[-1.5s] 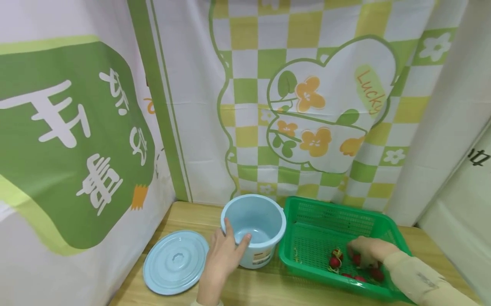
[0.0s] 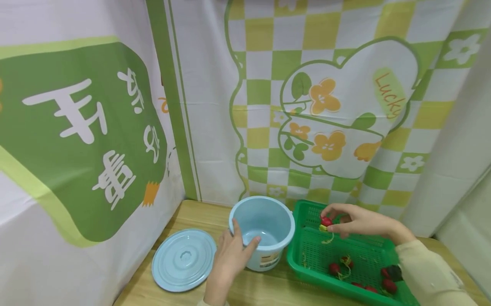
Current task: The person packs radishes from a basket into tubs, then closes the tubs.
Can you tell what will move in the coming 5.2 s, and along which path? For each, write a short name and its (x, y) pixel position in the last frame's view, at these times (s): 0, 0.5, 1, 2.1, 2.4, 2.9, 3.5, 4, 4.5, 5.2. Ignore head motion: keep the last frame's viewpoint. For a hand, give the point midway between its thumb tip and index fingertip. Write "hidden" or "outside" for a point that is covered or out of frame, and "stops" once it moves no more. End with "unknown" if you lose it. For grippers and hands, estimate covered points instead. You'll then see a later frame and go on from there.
red radish: (326, 222) (311, 214) (296, 210) (263, 196) (257, 206) (260, 223) (261, 223) (267, 244) stops
right hand: (328, 221) (313, 213) (297, 210) (265, 196) (260, 206) (262, 223) (263, 223) (261, 219) (255, 212) (275, 211)

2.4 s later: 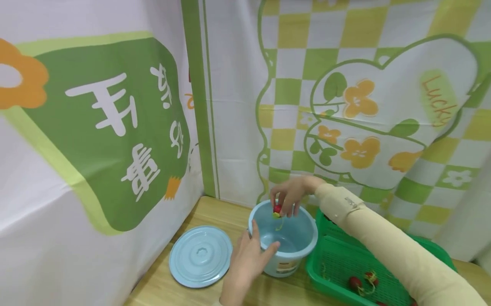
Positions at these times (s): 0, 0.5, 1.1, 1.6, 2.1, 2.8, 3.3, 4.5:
red radish: (278, 209) (279, 227) (280, 228) (285, 250) stops
right hand: (281, 210) (282, 228) (283, 227) (282, 223) (277, 216) (299, 217) (343, 229) (378, 274)

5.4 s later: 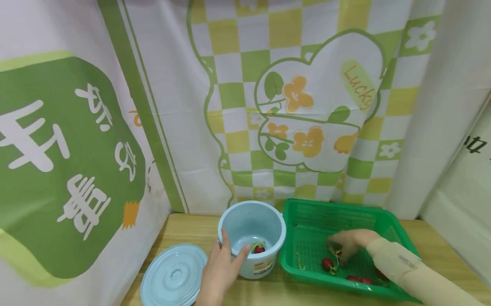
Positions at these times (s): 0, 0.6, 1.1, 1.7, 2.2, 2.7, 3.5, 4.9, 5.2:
red radish: (337, 252) (337, 250) (335, 248) (327, 241) (316, 234) (301, 219) (267, 211) (253, 241) (255, 244)
red radish: (327, 264) (327, 264) (327, 264) (327, 264) (318, 252) stops
right hand: (339, 257) (339, 258) (339, 257) (329, 249) (314, 239) (302, 222) (267, 213) (261, 245) (262, 250)

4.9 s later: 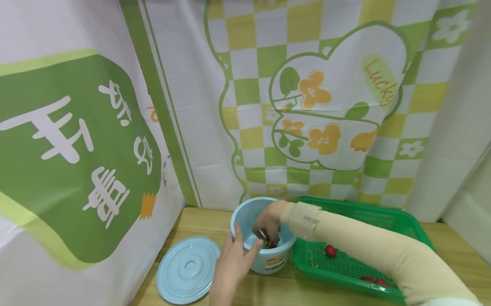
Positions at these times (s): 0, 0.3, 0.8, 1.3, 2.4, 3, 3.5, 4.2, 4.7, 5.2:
red radish: (330, 251) (330, 251) (330, 251) (330, 251) (330, 251) (330, 251) (330, 251) (328, 250) (328, 250) (323, 242)
right hand: (273, 242) (274, 246) (272, 243) (271, 244) (300, 222) (338, 234) (332, 249) (330, 254) (331, 254) (323, 247)

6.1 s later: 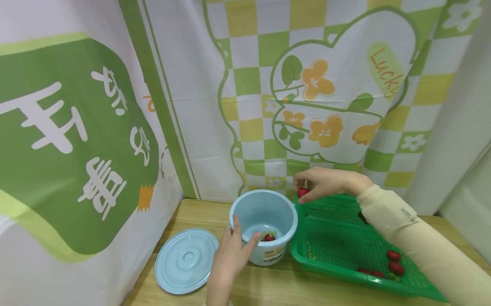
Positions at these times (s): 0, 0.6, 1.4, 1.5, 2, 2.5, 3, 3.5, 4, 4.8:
red radish: (303, 193) (268, 206) (263, 229) (262, 230) hidden hidden hidden hidden hidden hidden
right hand: (301, 198) (271, 211) (267, 232) (267, 234) (267, 239) (265, 238) (263, 231) (276, 212) (310, 208) (339, 264)

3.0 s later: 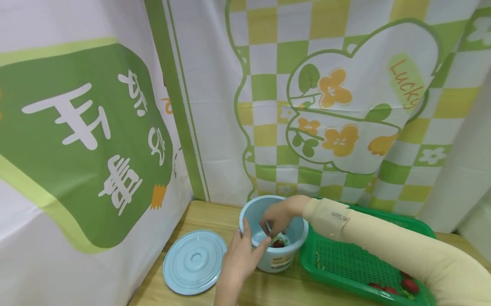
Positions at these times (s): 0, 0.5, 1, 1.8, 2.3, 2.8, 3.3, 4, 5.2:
red radish: (375, 286) (375, 286) (375, 286) (375, 286) hidden hidden hidden (365, 274) (340, 244)
right hand: (272, 236) (286, 218) (322, 216) (350, 275) (365, 281) (371, 283) (376, 285) (370, 283) (331, 240)

